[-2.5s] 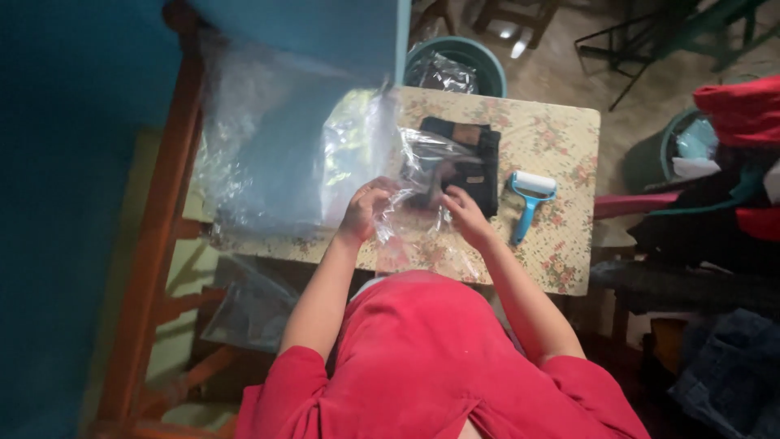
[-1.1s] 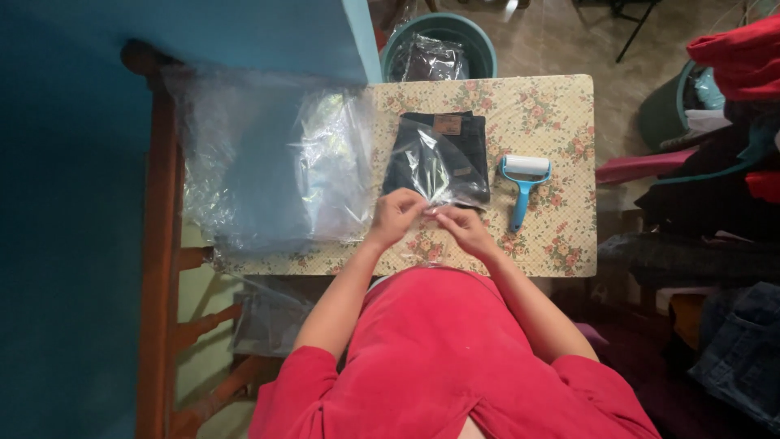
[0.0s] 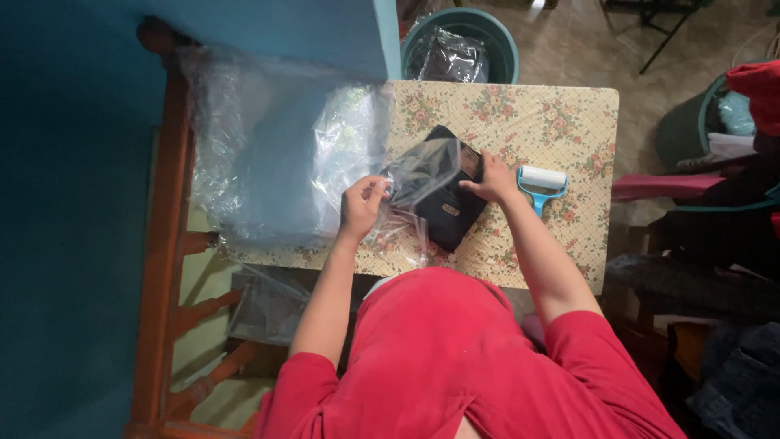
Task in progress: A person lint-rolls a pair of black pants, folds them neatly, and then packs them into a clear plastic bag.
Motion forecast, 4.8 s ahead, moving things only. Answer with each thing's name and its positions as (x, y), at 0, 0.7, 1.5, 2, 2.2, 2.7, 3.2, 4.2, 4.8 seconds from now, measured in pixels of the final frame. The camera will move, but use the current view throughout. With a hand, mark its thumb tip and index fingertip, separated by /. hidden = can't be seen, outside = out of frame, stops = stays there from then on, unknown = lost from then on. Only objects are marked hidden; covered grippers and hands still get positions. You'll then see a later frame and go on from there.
folded black pants: (441, 187) (480, 192) (464, 197) (508, 213) (551, 210) (497, 235) (494, 210) (453, 193) (448, 170)
clear plastic bag: (412, 199) (419, 208) (419, 205) (414, 204) (416, 197) (438, 190) (457, 186) (456, 182) (453, 170)
left hand: (383, 182)/(388, 182) (392, 179)/(397, 179) (395, 179)/(400, 169) (412, 179)/(417, 176) (437, 187)/(438, 185) (456, 168)/(461, 152) (474, 175)/(479, 157) (413, 192)/(413, 199) (424, 201)/(421, 205)
right hand: (457, 184)/(482, 149) (517, 200)/(524, 170) (452, 228)/(474, 185) (501, 227)/(526, 205) (538, 229)/(574, 200) (510, 276)/(520, 213) (488, 240)/(515, 199) (451, 216)/(495, 174) (484, 190)/(483, 197)

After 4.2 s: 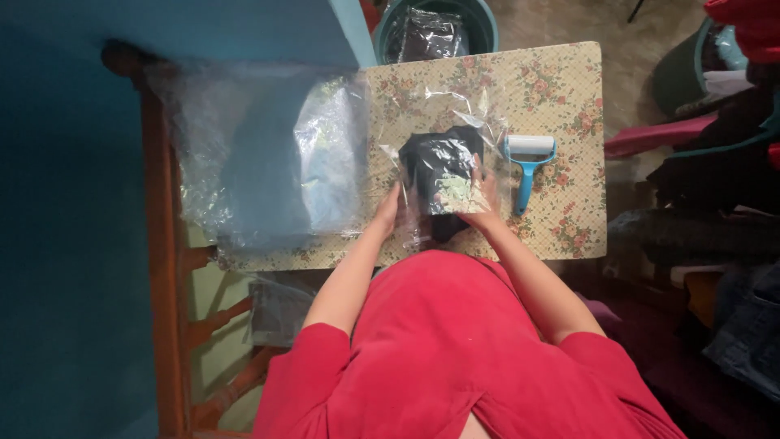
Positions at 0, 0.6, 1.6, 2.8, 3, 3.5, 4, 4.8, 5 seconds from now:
folded black pants: (441, 174) (434, 152) (424, 141) (432, 184) (418, 192) (420, 175) (414, 170) (423, 172) (422, 171)
clear plastic bag: (441, 162) (437, 151) (429, 154) (412, 193) (403, 200) (412, 185) (418, 171) (426, 170) (424, 170)
left hand: (401, 178)/(403, 186) (412, 186)/(411, 190) (394, 215)/(397, 212) (302, 195)/(307, 165) (371, 223)/(355, 188) (367, 182)/(360, 162) (368, 159)/(365, 157) (385, 163)/(382, 164) (385, 162)/(379, 161)
right hand: (438, 197)/(477, 149) (470, 167)/(470, 173) (458, 254)/(465, 256) (452, 157)/(437, 137) (431, 182)/(419, 168) (475, 160)/(468, 147) (510, 151)/(497, 139) (526, 140)/(515, 116) (506, 149)/(501, 153)

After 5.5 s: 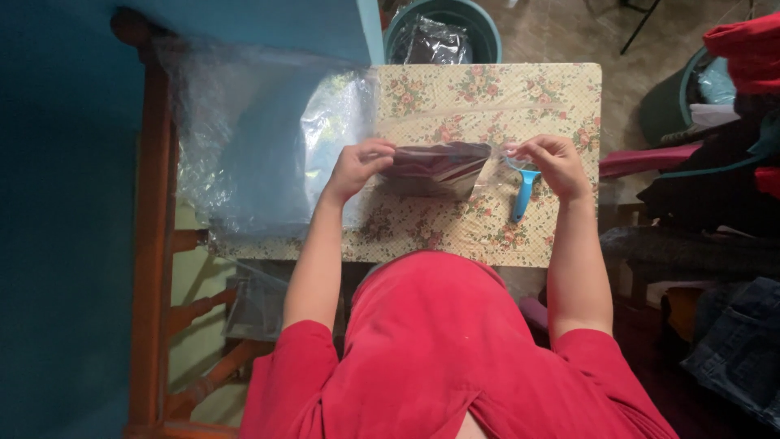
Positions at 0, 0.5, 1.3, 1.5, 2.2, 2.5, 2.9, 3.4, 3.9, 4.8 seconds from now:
folded black pants: (434, 168) (432, 169) (436, 170) (436, 168) (438, 164) (449, 181) (439, 187) stops
left hand: (396, 159)/(395, 151) (381, 132)/(391, 148) (408, 188)/(401, 152) (407, 189)/(398, 156) (408, 186)/(394, 169) (402, 185)/(395, 172) (407, 201)/(391, 214) (434, 197)/(428, 157) (436, 198)/(427, 162) (435, 189)/(427, 153)
right hand: (521, 142)/(515, 148) (524, 138)/(522, 143) (527, 143)/(531, 146) (529, 140)/(549, 128) (515, 154)/(516, 156) (515, 69)/(515, 67) (466, 187)/(489, 159) (451, 177)/(480, 150) stops

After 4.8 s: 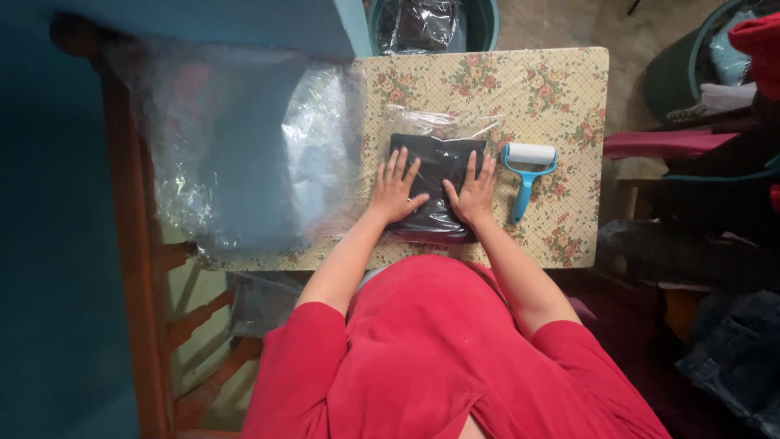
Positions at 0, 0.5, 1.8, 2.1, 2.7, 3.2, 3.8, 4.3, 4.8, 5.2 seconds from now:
folded black pants: (435, 187) (429, 190) (424, 213) (425, 214) (426, 217) (424, 220) (425, 209) stops
clear plastic bag: (438, 177) (430, 181) (425, 202) (426, 204) (427, 207) (427, 210) (427, 201) stops
left hand: (428, 197)/(418, 159) (407, 150)/(382, 140) (380, 162)/(386, 158) (378, 160)/(390, 171) (385, 158)/(392, 151) (378, 145)/(393, 142) (382, 150)/(387, 154) (376, 136)/(369, 136) (377, 132)/(384, 131) (375, 137)/(392, 137)
right hand: (443, 181)/(474, 150) (466, 161)/(495, 144) (501, 141)/(498, 152) (490, 152)/(487, 154) (489, 159)/(484, 167) (485, 166)/(481, 177) (500, 145)/(490, 153) (494, 148)/(494, 156) (501, 148)/(495, 155) (502, 148)/(495, 156)

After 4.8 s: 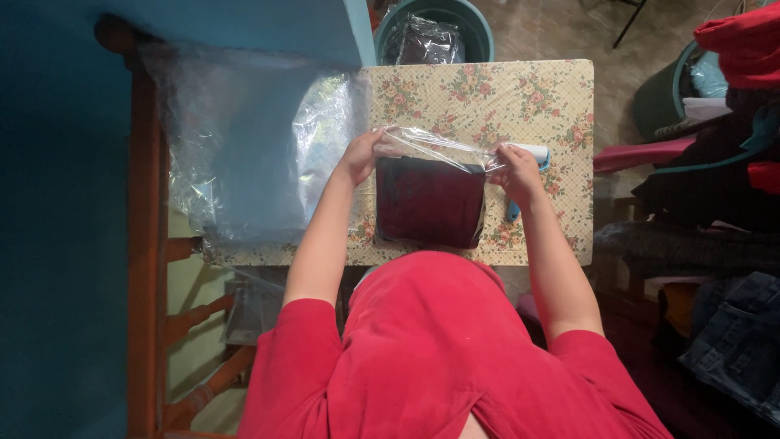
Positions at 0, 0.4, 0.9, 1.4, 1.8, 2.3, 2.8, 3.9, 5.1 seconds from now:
folded black pants: (429, 202) (430, 202) (430, 204) (430, 203) (431, 204) (430, 205) (430, 203) (430, 200) (430, 163)
clear plastic bag: (431, 189) (431, 190) (431, 192) (431, 197) (432, 195) (431, 197) (432, 197) (430, 199) (430, 164)
left hand: (386, 126)/(392, 127) (384, 129)/(400, 131) (393, 133)/(399, 135) (389, 146)/(384, 120) (396, 133)/(395, 114) (399, 138)/(400, 141) (385, 139)/(382, 131) (390, 166)/(381, 150) (392, 200)/(410, 224)
right hand: (500, 144)/(495, 152) (501, 145)/(495, 152) (497, 146)/(492, 153) (490, 154)/(488, 158) (493, 152)/(490, 161) (495, 149)/(492, 157) (491, 155)/(493, 157) (493, 168)/(485, 156) (448, 167)/(464, 137)

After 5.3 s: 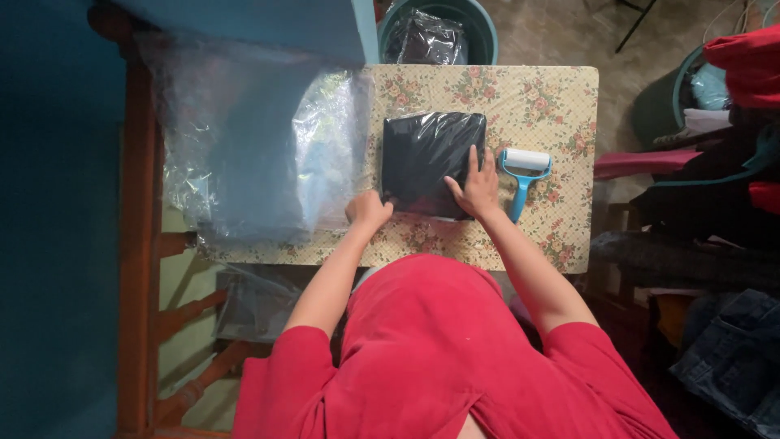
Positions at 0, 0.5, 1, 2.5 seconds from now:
folded black pants: (433, 166) (435, 163) (435, 163) (436, 151)
clear plastic bag: (433, 167) (435, 164) (435, 164) (436, 152)
left hand: (390, 206)/(376, 206) (422, 185)/(408, 152) (423, 185)/(408, 151) (402, 152)/(396, 154)
right hand: (445, 178)/(473, 145) (439, 176)/(467, 144) (437, 174)/(465, 143) (470, 155)/(477, 149)

